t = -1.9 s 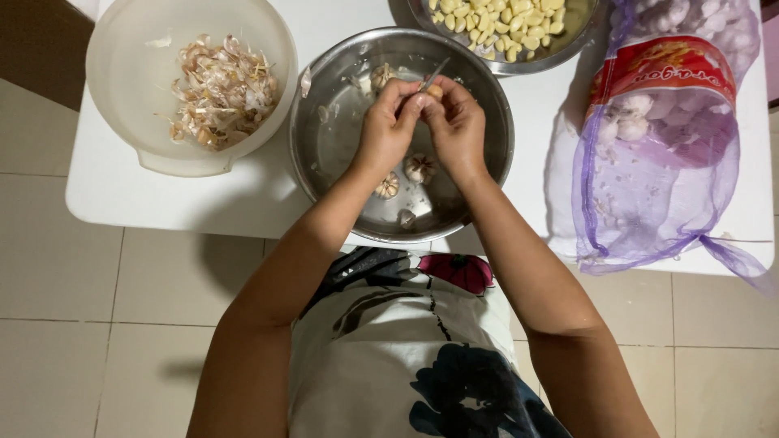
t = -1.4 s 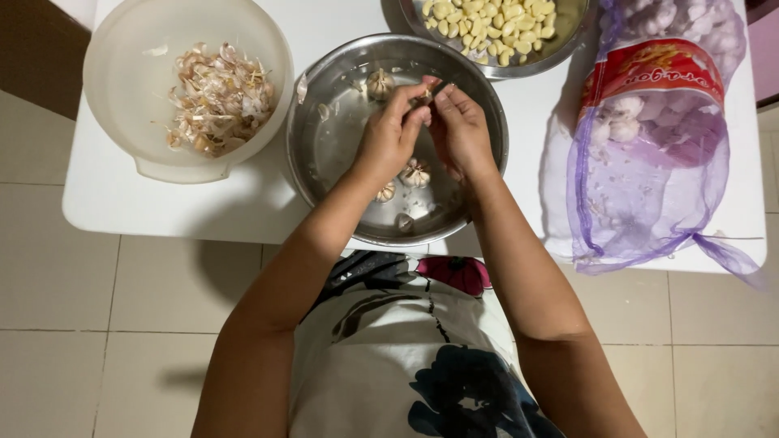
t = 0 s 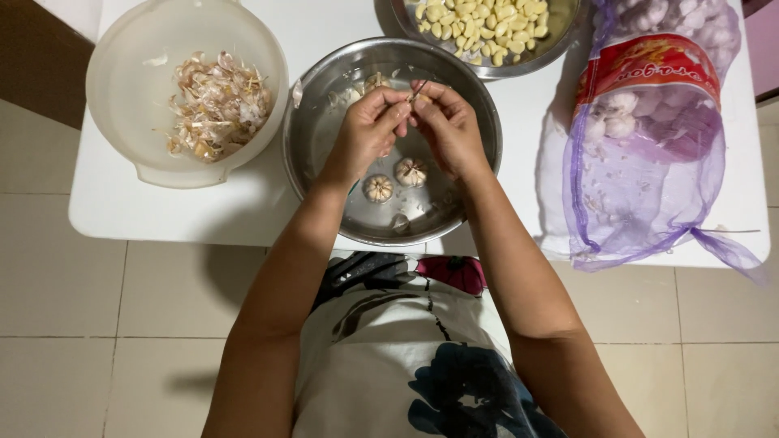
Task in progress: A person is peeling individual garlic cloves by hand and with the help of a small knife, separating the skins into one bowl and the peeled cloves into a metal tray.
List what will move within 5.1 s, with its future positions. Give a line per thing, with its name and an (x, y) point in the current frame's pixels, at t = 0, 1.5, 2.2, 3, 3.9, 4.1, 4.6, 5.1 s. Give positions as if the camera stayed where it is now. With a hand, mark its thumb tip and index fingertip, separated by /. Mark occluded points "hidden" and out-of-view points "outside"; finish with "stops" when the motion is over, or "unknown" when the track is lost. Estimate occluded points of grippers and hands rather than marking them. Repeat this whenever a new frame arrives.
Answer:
small knife with green handle: (392, 127) (374, 122) (372, 125) (374, 116) (372, 118) (373, 118) (390, 112) (383, 114)
left hand: (406, 109)/(413, 105) (411, 123)/(406, 102) (397, 113)/(400, 101) (401, 109)/(405, 108) (398, 108)/(404, 104) (400, 108)/(405, 105) (405, 112)/(402, 114) (399, 110)/(396, 112)
right hand: (419, 101)/(414, 86) (414, 121)/(417, 95) (424, 118)/(416, 94) (418, 111)/(417, 94) (417, 108)/(410, 89) (421, 106)/(411, 89) (407, 114)/(410, 96) (408, 112)/(405, 94)

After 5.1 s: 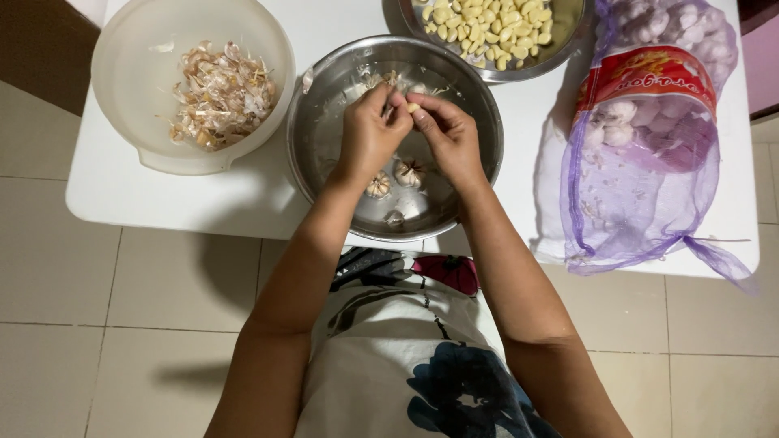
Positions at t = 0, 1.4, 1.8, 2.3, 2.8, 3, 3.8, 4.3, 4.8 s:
small knife with green handle: (387, 109) (369, 122) (386, 115) (411, 106) (407, 107) (402, 110) (385, 132) (382, 134) hidden
garlic clove: hidden (390, 110) (416, 84) (428, 87) (429, 89) (428, 91) (428, 91) (436, 95) hidden
piece of garlic skin: hidden hidden hidden hidden hidden hidden (425, 77) (421, 79) (299, 18)
left hand: (403, 106)/(400, 108) (381, 88)/(378, 101) (377, 94)/(396, 70) (412, 117)/(424, 82) (407, 115)/(423, 87) (408, 113)/(420, 86) (405, 115)/(415, 90) (399, 111)/(408, 85) (275, 51)/(296, 19)
right hand: (413, 108)/(410, 90) (388, 124)/(387, 102) (423, 98)/(426, 77) (431, 97)/(434, 76) (429, 98)/(434, 78) (433, 96)/(432, 77) (432, 99)/(436, 81) (438, 96)/(447, 77) (482, 36)/(495, 21)

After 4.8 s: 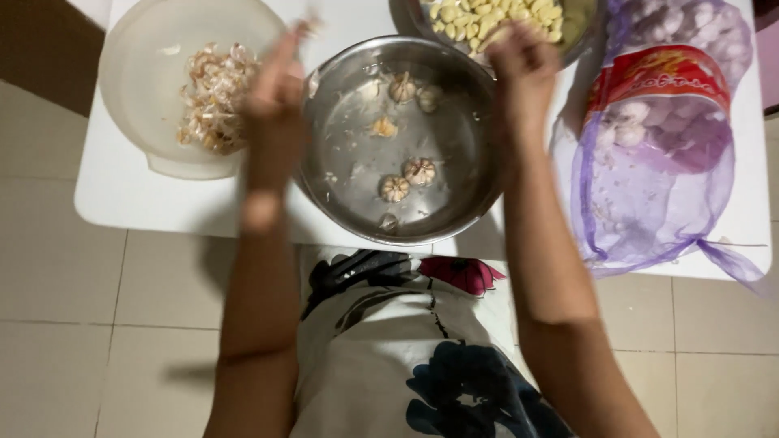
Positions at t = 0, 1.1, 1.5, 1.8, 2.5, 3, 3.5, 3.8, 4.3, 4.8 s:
small knife with green handle: hidden (391, 95) (394, 104) (392, 114) (415, 119) (416, 119) (381, 112) (392, 115) (415, 108) (420, 110)
garlic clove: (383, 127) (413, 95) (412, 107) (411, 108) (415, 131) (419, 133) (421, 123) (422, 109) (443, 112) (434, 116)
left hand: (285, 59)/(305, 24) (409, 100)/(401, 97) (426, 117)/(417, 97) (421, 121)/(411, 96) (415, 130)/(418, 107) (412, 132)/(414, 109) (394, 104)/(407, 86) (413, 108)/(418, 94) (417, 116)/(422, 84) (417, 118)/(431, 89)
right hand: (493, 38)/(506, 23) (408, 104)/(412, 85) (420, 94)/(415, 88) (421, 96)/(418, 96) (415, 118)/(416, 126) (414, 119)/(420, 131) (431, 124)/(428, 109) (420, 106)/(418, 106) (429, 102)/(432, 96) (434, 100)/(428, 90)

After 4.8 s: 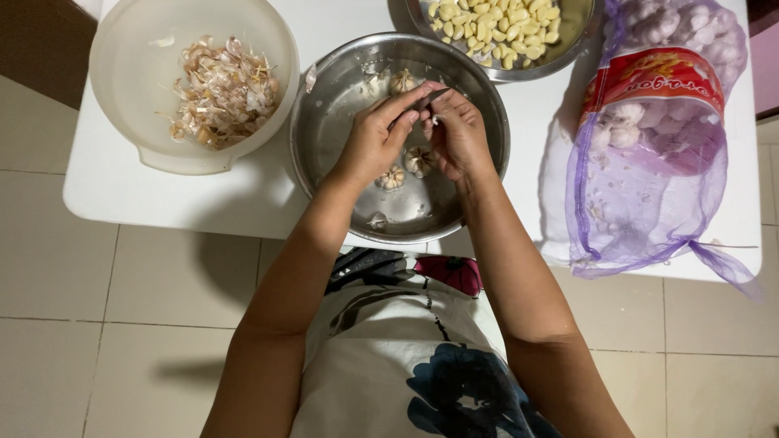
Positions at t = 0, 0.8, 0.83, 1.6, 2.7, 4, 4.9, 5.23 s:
small knife with green handle: (417, 106) (418, 107) (418, 107) (420, 109) (380, 154) (403, 117) (376, 152) (378, 124)
garlic clove: (431, 112) (432, 114) (432, 114) (433, 114) (423, 98) (432, 99) (425, 102) (413, 110)
left hand: (414, 114)/(428, 85) (421, 111)/(436, 88) (420, 111)/(435, 88) (421, 112)/(431, 93) (404, 103)/(414, 96) (413, 120)/(425, 90) (402, 107)/(412, 88) (407, 109)/(408, 115)
right hand: (431, 97)/(426, 87) (433, 100)/(425, 100) (433, 99)/(425, 100) (433, 100)/(424, 102) (427, 95)/(428, 84) (431, 99)/(428, 71) (431, 98)/(430, 85) (419, 105)/(420, 98)

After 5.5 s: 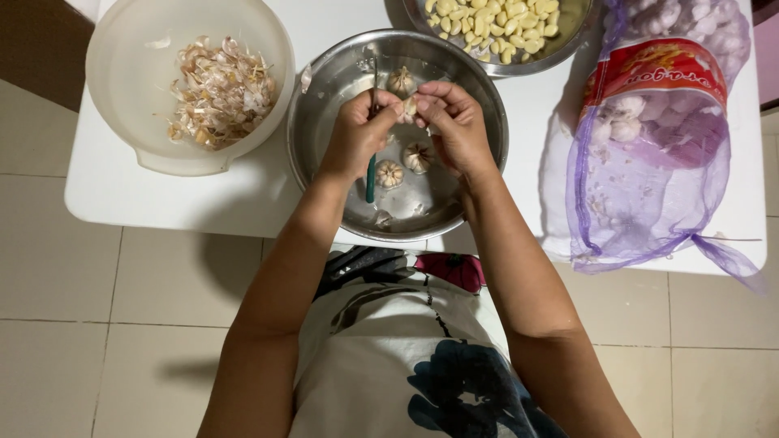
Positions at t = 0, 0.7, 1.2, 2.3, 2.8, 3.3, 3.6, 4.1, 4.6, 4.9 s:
small knife with green handle: (372, 124) (373, 122) (209, 54) (406, 101) (411, 101) (411, 103) (409, 101) (375, 150) (373, 147) (367, 147)
garlic clove: hidden hidden (446, 109) (428, 99) (425, 92) (422, 95) (421, 97) (414, 97) stops
left hand: (400, 106)/(395, 118) (398, 100)/(397, 114) (241, 55)/(247, 63) (410, 108)/(413, 72) (409, 113)/(415, 82) (413, 114)/(417, 95) (411, 108)/(413, 97) (404, 102)/(405, 106) (394, 98)/(399, 96) (379, 89)/(385, 80)
right hand: (419, 104)/(421, 89) (418, 110)/(424, 79) (491, 14)/(496, 16) (412, 105)/(417, 83) (421, 95)/(423, 77) (420, 95)/(421, 86) (417, 99)/(424, 86) (424, 100)/(422, 83) (425, 101)/(417, 86) (425, 103)/(423, 85)

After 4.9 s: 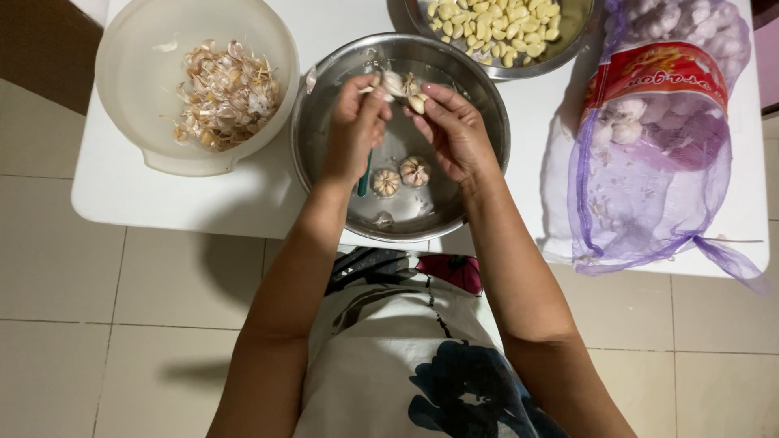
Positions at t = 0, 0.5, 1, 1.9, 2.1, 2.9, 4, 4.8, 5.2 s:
small knife with green handle: (369, 148) (381, 112) (373, 124) (375, 108) (374, 107) (363, 121) (376, 106) (372, 118) (361, 114)
garlic clove: (415, 102) (408, 100) (410, 105) (403, 117) (402, 117) (437, 84) hidden hidden hidden
left hand: (380, 92)/(386, 83) (405, 104)/(407, 90) (400, 98)/(397, 115) (392, 109)/(386, 125) (398, 111)/(392, 124) (385, 97)/(374, 118) (400, 108)/(382, 121) (390, 120)/(373, 126) (385, 106)/(372, 121)
right hand: (425, 106)/(424, 88) (418, 108)/(417, 90) (421, 105)/(419, 91) (409, 109)/(406, 97) (412, 110)/(404, 99) (440, 85)/(437, 76) (405, 104)/(412, 79) (400, 112)/(407, 85) (401, 108)/(400, 89)

